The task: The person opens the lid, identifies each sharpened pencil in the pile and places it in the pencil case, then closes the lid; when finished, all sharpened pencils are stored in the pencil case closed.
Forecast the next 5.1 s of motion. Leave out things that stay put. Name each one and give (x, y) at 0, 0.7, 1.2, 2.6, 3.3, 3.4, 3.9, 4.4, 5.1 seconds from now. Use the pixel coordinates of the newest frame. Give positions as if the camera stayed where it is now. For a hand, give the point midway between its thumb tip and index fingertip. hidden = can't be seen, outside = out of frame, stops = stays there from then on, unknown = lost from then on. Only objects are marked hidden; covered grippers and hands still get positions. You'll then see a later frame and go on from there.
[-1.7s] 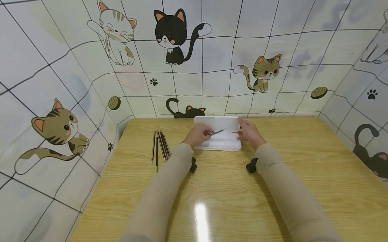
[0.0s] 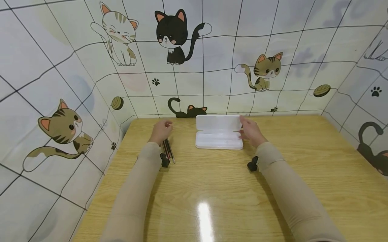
dark patterned pencil: (170, 150) (177, 148) (178, 146) (179, 147) (179, 146) (179, 146) (178, 145) (178, 143) (177, 141)
left hand: (175, 125) (186, 131) (184, 133) (184, 143) (184, 141) (184, 141) (184, 140) (183, 137) (183, 133)

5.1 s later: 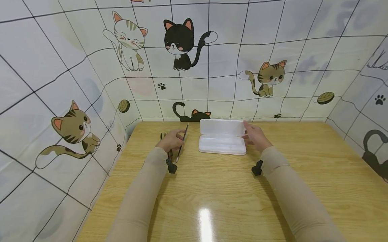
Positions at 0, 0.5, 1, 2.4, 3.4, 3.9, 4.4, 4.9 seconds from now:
dark patterned pencil: (182, 144) (182, 139) (184, 135) (190, 125) (200, 123) (204, 122) (204, 124) (210, 128)
left hand: (187, 137) (187, 133) (189, 128) (194, 122) (204, 120) (208, 119) (208, 122) (213, 128)

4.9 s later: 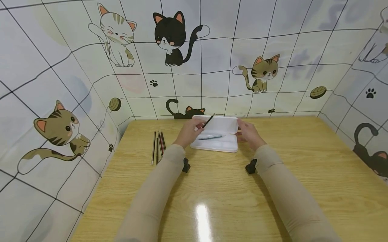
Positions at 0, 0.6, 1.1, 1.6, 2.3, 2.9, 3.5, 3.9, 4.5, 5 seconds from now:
dark patterned pencil: (204, 125) (214, 132) (221, 138) (211, 138) stops
black pencil: hidden (164, 145) (164, 145) (164, 145) (164, 145) (164, 145) (164, 145) (164, 145) (168, 147) (173, 144)
left hand: (208, 125) (213, 134) (212, 134) (203, 133) (185, 130) (175, 129) (170, 129) (170, 129) (177, 133) (175, 131)

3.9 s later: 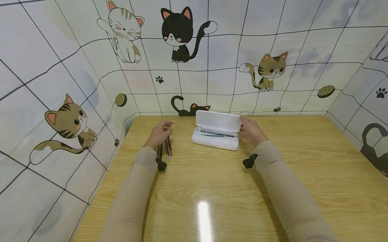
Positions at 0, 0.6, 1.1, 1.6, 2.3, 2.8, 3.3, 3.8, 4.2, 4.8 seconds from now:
black pencil: (170, 144) (173, 143) (178, 141) (177, 142) (179, 144) (179, 143) stops
red pencil: (168, 146) (168, 146) (168, 146) (168, 146) (176, 146) (176, 146) (177, 146) (174, 147) hidden hidden
left hand: (175, 126) (182, 130) (180, 128) (177, 131) (182, 133) (184, 135) (185, 137) (185, 136) (187, 134) (185, 139)
right hand: (242, 117) (241, 117) (241, 118) (240, 118) (246, 116) (244, 122) (244, 137) stops

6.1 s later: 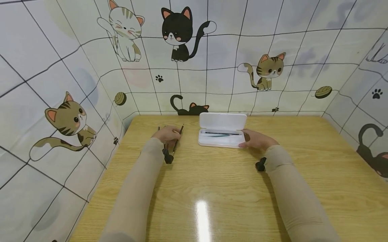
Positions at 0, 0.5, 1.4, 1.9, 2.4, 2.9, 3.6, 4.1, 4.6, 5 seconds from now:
black pencil: (178, 139) (179, 137) (180, 127) (184, 121) (188, 119) (194, 117) (200, 118) (203, 120) (209, 122) (220, 138)
left hand: (183, 135) (184, 132) (185, 122) (189, 116) (192, 114) (198, 114) (204, 114) (207, 116) (214, 121) (215, 129)

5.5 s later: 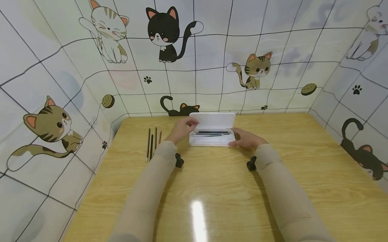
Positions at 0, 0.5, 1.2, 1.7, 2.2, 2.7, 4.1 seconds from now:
red pencil: (159, 143) (159, 143) (159, 143) (159, 143) (159, 143) (169, 148) (174, 145)
left hand: (199, 126) (188, 123) (175, 124) (168, 126) (168, 130) (173, 137) (174, 142)

